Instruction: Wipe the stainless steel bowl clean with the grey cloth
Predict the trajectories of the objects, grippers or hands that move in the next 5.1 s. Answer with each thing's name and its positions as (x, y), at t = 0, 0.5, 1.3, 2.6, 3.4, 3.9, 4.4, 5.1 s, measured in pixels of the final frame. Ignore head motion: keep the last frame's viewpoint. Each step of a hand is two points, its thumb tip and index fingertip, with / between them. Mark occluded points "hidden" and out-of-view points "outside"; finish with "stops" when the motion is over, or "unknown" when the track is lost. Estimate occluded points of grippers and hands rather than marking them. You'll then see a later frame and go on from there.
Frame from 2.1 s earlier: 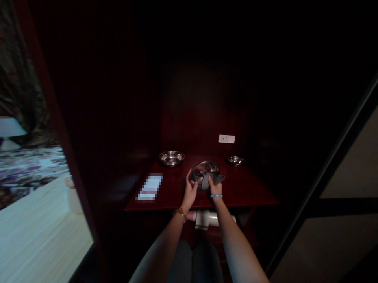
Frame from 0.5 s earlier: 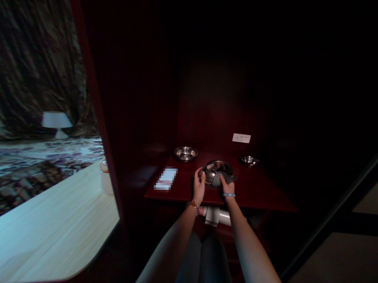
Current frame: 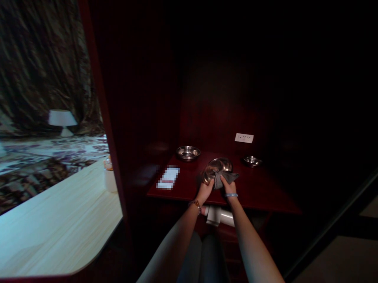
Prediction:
left hand: (214, 180)/(215, 176) (211, 177)/(206, 169) (215, 178)/(208, 170) (212, 177)/(208, 171) (212, 175)/(209, 170) (213, 179)/(207, 170) (207, 174)/(206, 172) (211, 178)/(208, 172)

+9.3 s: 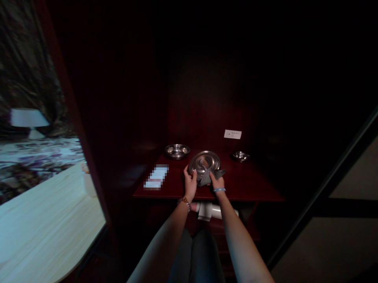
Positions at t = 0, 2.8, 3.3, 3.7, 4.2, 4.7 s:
deep stainless steel bowl: (204, 165) (209, 165) (202, 166) (200, 175) stops
grey cloth: hidden (224, 176) (222, 172) (223, 170) (210, 172) (204, 170)
left hand: (195, 171)/(190, 166) (194, 170)/(202, 173) (192, 169)/(197, 170) (188, 170)/(193, 172) (191, 170)/(197, 174) (190, 171)/(195, 175)

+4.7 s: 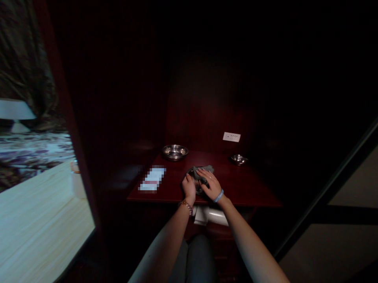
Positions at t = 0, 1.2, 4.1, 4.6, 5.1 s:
grey cloth: (204, 173) (214, 177) (203, 167) (217, 178) (215, 177)
right hand: (201, 184)/(197, 173) (212, 181)/(210, 174) (201, 168)/(201, 168) (214, 178)/(210, 181) (210, 180)/(210, 178)

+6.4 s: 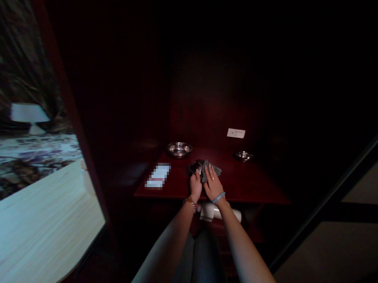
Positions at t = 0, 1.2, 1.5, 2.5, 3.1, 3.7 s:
deep stainless steel bowl: (200, 170) (209, 176) (211, 177) (206, 171) (208, 174) (214, 167)
grey cloth: (210, 170) (227, 170) (230, 170) (227, 170) (223, 175) (226, 172)
left hand: (199, 170)/(204, 173) (197, 171)/(199, 172) (198, 171)/(201, 171) (192, 169)/(199, 169) (194, 169)/(200, 169) (208, 172)/(208, 171)

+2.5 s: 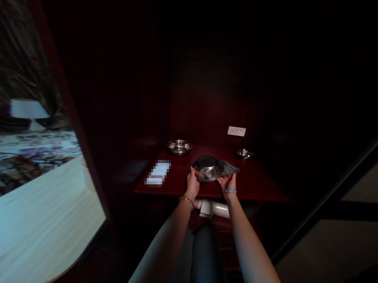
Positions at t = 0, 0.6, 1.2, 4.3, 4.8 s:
deep stainless steel bowl: (206, 168) (208, 171) (214, 165) (205, 165) (208, 169)
grey cloth: (227, 168) (223, 173) (226, 170) (218, 168) (223, 169)
left hand: (192, 167)/(199, 167) (194, 166)/(200, 167) (208, 169)/(208, 169) unknown
right hand: (235, 170)/(225, 166) (222, 171)/(218, 170) (223, 168)/(221, 166) (217, 167)/(213, 166) (220, 167)/(216, 166)

